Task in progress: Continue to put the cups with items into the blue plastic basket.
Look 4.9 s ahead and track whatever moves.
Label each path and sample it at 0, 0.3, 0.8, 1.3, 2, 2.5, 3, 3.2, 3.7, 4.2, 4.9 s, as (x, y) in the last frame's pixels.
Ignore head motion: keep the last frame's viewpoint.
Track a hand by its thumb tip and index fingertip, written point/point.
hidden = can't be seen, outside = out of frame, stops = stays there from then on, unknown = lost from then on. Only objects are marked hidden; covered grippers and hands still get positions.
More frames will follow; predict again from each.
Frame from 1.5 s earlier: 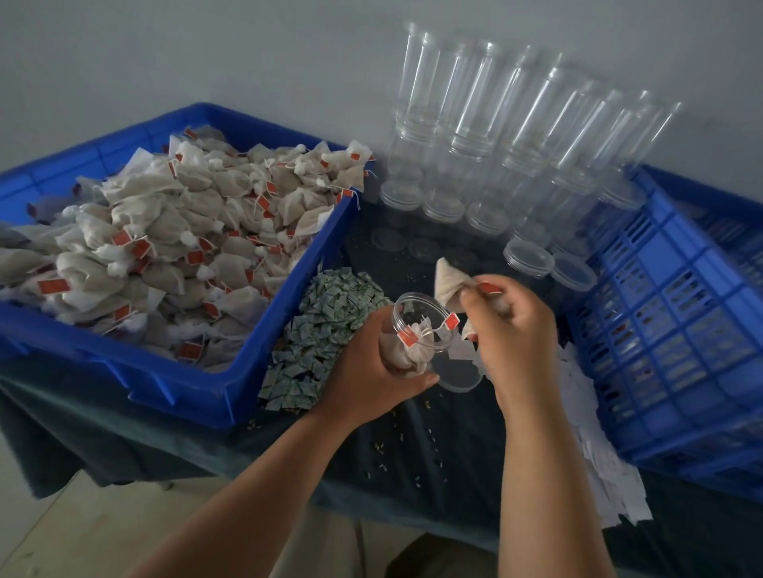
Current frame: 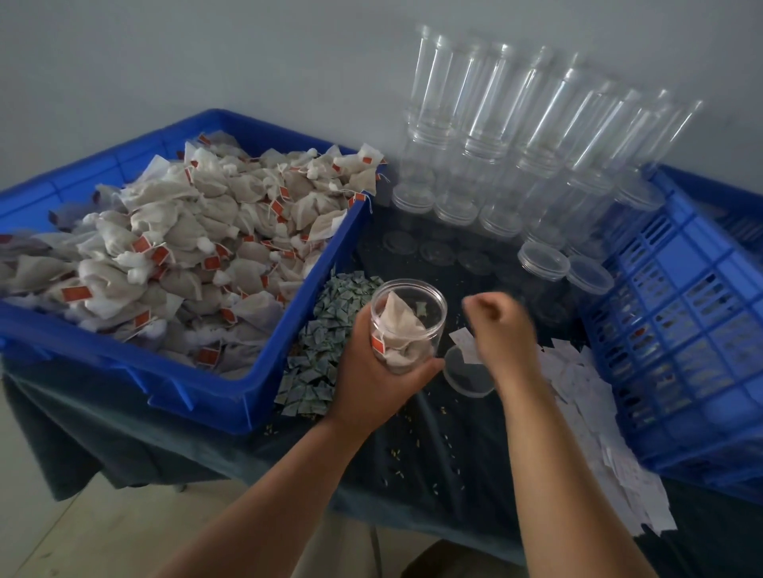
clear plastic jar: (405, 327) (393, 322) (406, 323) (421, 332) (424, 334) (426, 335) (427, 342) (428, 341) (427, 339) (435, 346) (432, 346)
clear plastic lid: (470, 372) (470, 372) (470, 372) (470, 372) (470, 372) (470, 372) (470, 372) (470, 372) (475, 407) (503, 365) (453, 332)
bunch of white tea bags: (401, 327) (390, 320) (401, 321) (413, 336) (417, 338) (418, 343) (419, 353) (418, 353) (415, 343) (422, 352) (420, 355)
small green sachet: hidden hidden (466, 270) (421, 321) (427, 321) (427, 324) (424, 324) (423, 324) (421, 323) (432, 332) hidden
white paper slip: (473, 353) (473, 353) (473, 353) (473, 353) (470, 353) (492, 359) (441, 324) (431, 337) (429, 351) (439, 359) (435, 365)
left hand: (439, 357)/(393, 294) (431, 348)/(379, 288) (440, 352)/(396, 289) (448, 366)/(418, 300) (452, 370)/(421, 301) (451, 372)/(421, 303) (451, 377)/(425, 309) (448, 376)/(423, 308) (449, 380)/(422, 307) (457, 388)/(434, 312) (453, 386)/(434, 317)
right hand: (465, 297)/(463, 299) (388, 326)/(386, 328) (468, 267)/(464, 266) (515, 301)/(511, 305) (471, 359)/(482, 362) (481, 352)/(489, 365) (455, 308)/(450, 315) (435, 328)/(454, 296) (445, 420)/(472, 368) (515, 342)/(514, 331) (447, 309)/(456, 293)

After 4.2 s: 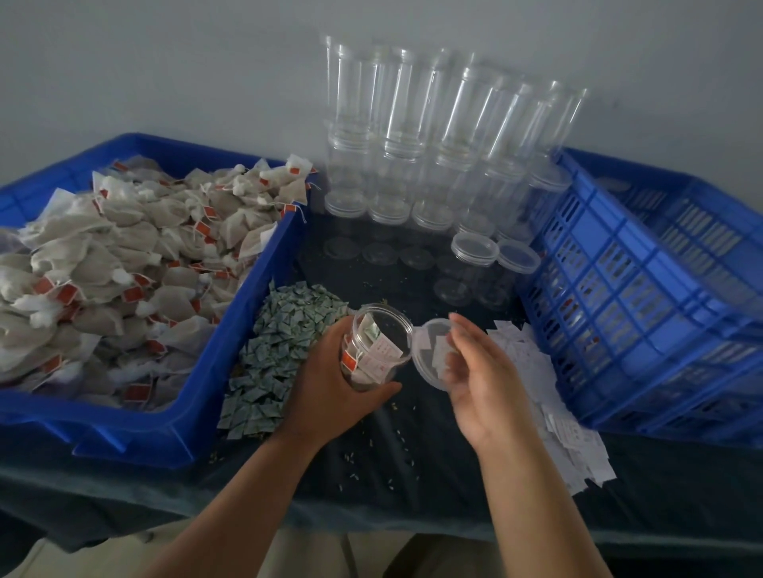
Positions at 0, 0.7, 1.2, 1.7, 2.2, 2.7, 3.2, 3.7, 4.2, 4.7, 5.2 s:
clear plastic jar: (374, 346) (372, 346) (382, 353) (377, 353) (379, 359) (377, 371) (382, 369) (380, 373) (403, 366) (752, 237) outside
clear plastic lid: (438, 354) (385, 330) (396, 334) (391, 333) (394, 347) (394, 354) (401, 355) (394, 357) (423, 357) outside outside
bunch of white tea bags: (362, 354) (361, 357) (369, 363) (366, 364) (366, 369) (369, 378) (374, 378) (373, 380) (394, 369) (744, 230) outside
left hand: (400, 383)/(368, 313) (397, 381)/(371, 318) (402, 390)/(378, 324) (398, 387)/(373, 320) (400, 388)/(375, 323) (406, 398)/(387, 341) (408, 404)/(388, 331) (409, 402)/(391, 346) (427, 408)/(411, 331) (619, 202)/(612, 183) (711, 257)/(678, 273)
right hand: (449, 330)/(447, 320) (377, 308)/(389, 291) (398, 377)/(366, 304) (367, 362)/(384, 318) (384, 390)/(368, 305) (373, 374)/(370, 324) (378, 383)/(386, 326) (375, 372)/(375, 327) (388, 399)/(389, 311) outside outside

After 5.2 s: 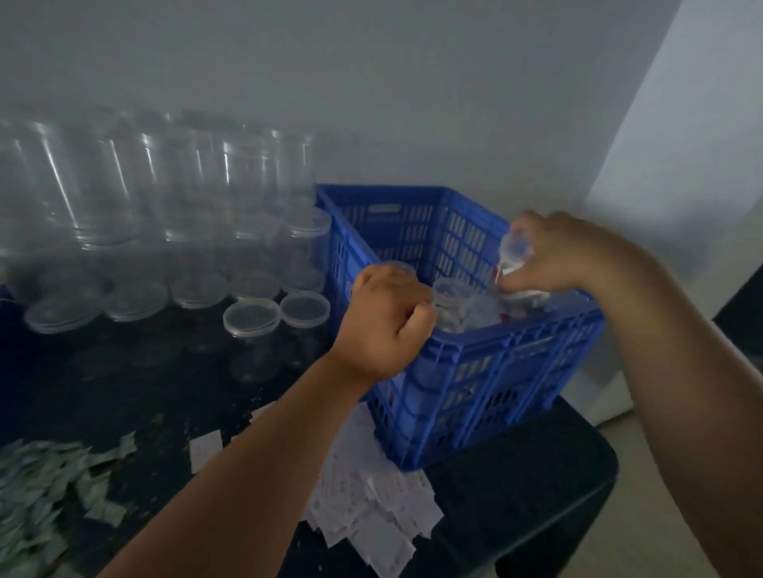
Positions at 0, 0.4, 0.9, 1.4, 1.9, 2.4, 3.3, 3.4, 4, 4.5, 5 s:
clear plastic jar: (520, 281) (499, 307) (427, 245) (423, 280) hidden hidden hidden hidden hidden hidden hidden
clear plastic lid: (519, 248) (506, 291) (426, 220) (424, 272) hidden hidden hidden hidden hidden hidden hidden
bunch of white tea bags: (516, 290) (496, 314) (425, 253) hidden hidden hidden hidden hidden hidden hidden hidden
clear plastic jar: (254, 342) (254, 342) (254, 342) (254, 342) (254, 342) (254, 342) (231, 352) (220, 361) (196, 502) (199, 489) (197, 495)
clear plastic lid: (252, 317) (252, 317) (252, 317) (252, 317) (252, 317) (252, 317) (228, 328) (212, 337) (187, 485) (202, 487) (202, 501)
left hand: (423, 294)/(400, 319) (418, 297)/(404, 326) (426, 286)/(401, 319) (418, 283)/(393, 310) (425, 294)/(398, 311) (266, 354)/(284, 358) (158, 472)/(195, 478) (175, 484)/(189, 473) (220, 526)/(186, 473) (212, 513)/(169, 456) (218, 515)/(173, 459)
right hand: (495, 292)/(514, 241) (491, 328)/(491, 286) (418, 250)/(432, 202) (425, 289)/(429, 287) (349, 209)/(343, 218) (336, 311)/(343, 293) (200, 351)/(224, 326) (187, 366)/(203, 323) (107, 546)/(177, 459) (134, 542)/(220, 432) (155, 558)/(182, 445)

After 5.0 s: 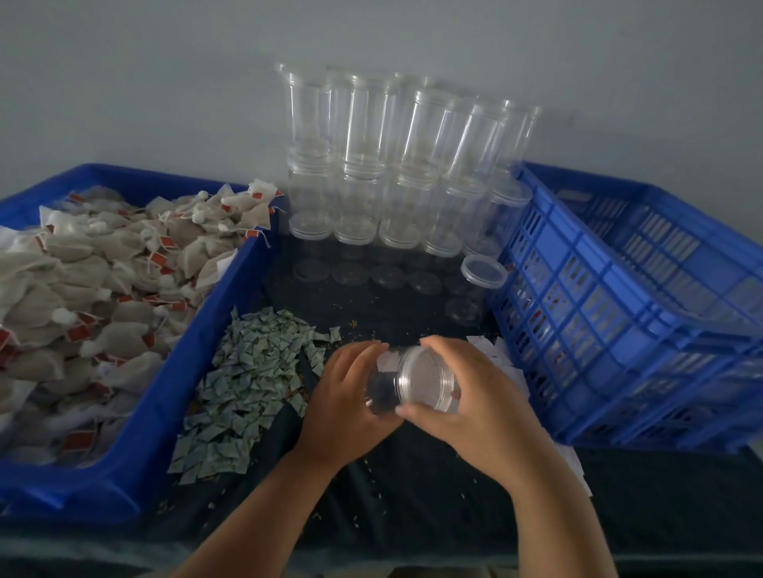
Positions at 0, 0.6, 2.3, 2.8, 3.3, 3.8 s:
clear plastic jar: (397, 383) (355, 341) hidden hidden (322, 382) (336, 385)
clear plastic lid: (427, 380) (423, 403) (391, 403) stops
bunch of white tea bags: hidden hidden (30, 327) (35, 317) (221, 288) (362, 359)
left hand: (411, 403)/(386, 349) (388, 371)/(353, 324) unknown
right hand: (396, 405)/(416, 336) (409, 428)/(451, 387) (54, 348)/(38, 346) (29, 335)/(32, 338) (207, 250)/(192, 240) (352, 352)/(341, 341)

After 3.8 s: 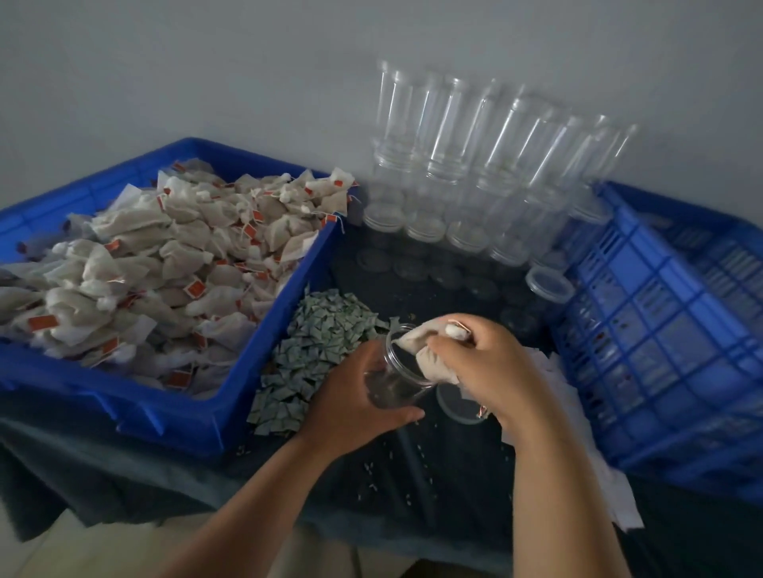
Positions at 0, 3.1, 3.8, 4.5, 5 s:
bunch of white tea bags: (439, 348) (384, 379) stops
bunch of white tea bags: hidden (429, 290) (453, 328) (406, 341) (390, 350)
right hand: (430, 340)/(420, 328) (431, 276)/(416, 269) (461, 293)/(463, 291) (426, 282)/(418, 291) (428, 311)/(393, 367)

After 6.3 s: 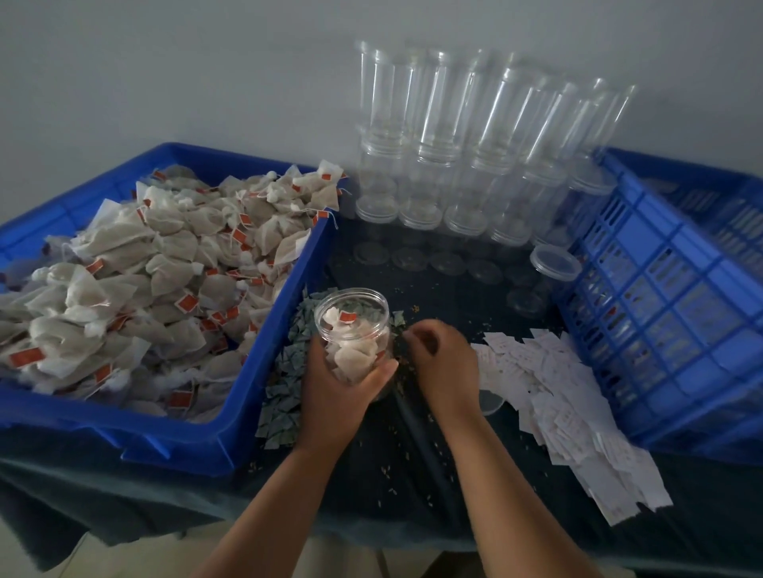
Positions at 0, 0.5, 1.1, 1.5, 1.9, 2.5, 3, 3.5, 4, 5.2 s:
clear plastic jar: (354, 337) (403, 365) (400, 357) (402, 358) (401, 363) (401, 356) (402, 359) (410, 372) (413, 373) (419, 388)
clear plastic lid: (486, 394) (486, 394) (486, 394) (486, 394) (480, 391) (471, 387) (562, 392) (440, 364) (433, 355) (444, 373)
bunch of white tea bags: (353, 360) (397, 385) (392, 380) (393, 381) (393, 385) (392, 381) (393, 382) (402, 396) (404, 396) (410, 406)
bunch of white tea bags: (349, 330) (399, 354) (399, 347) (399, 349) (398, 352) (396, 345) (397, 348) (408, 358) (414, 359) (418, 374)
small green sachet: (405, 334) (414, 350) (389, 351) (393, 351) (386, 356) (379, 356) (380, 359) (390, 370) (393, 369) (403, 378)
white paper slip: hidden hidden (516, 378) (553, 371) (428, 331) (423, 355) (425, 356) (433, 372) (440, 368) (438, 387)
left hand: (396, 362)/(347, 318) (430, 402)/(400, 335) (426, 401)/(398, 341) (428, 401)/(400, 339) (427, 397)/(399, 336) (428, 396)/(396, 336) (427, 398)/(398, 337) (437, 410)/(408, 341) (437, 411)/(406, 343) (439, 424)/(423, 359)
right hand: (411, 333)/(408, 333) (418, 336)/(416, 341) (513, 380)/(517, 382) (569, 371)/(575, 355) (447, 339)/(440, 329) (448, 409)/(471, 381) (601, 369)/(553, 377) (436, 322)/(449, 342) (405, 383)/(423, 312) (419, 365)/(464, 353)

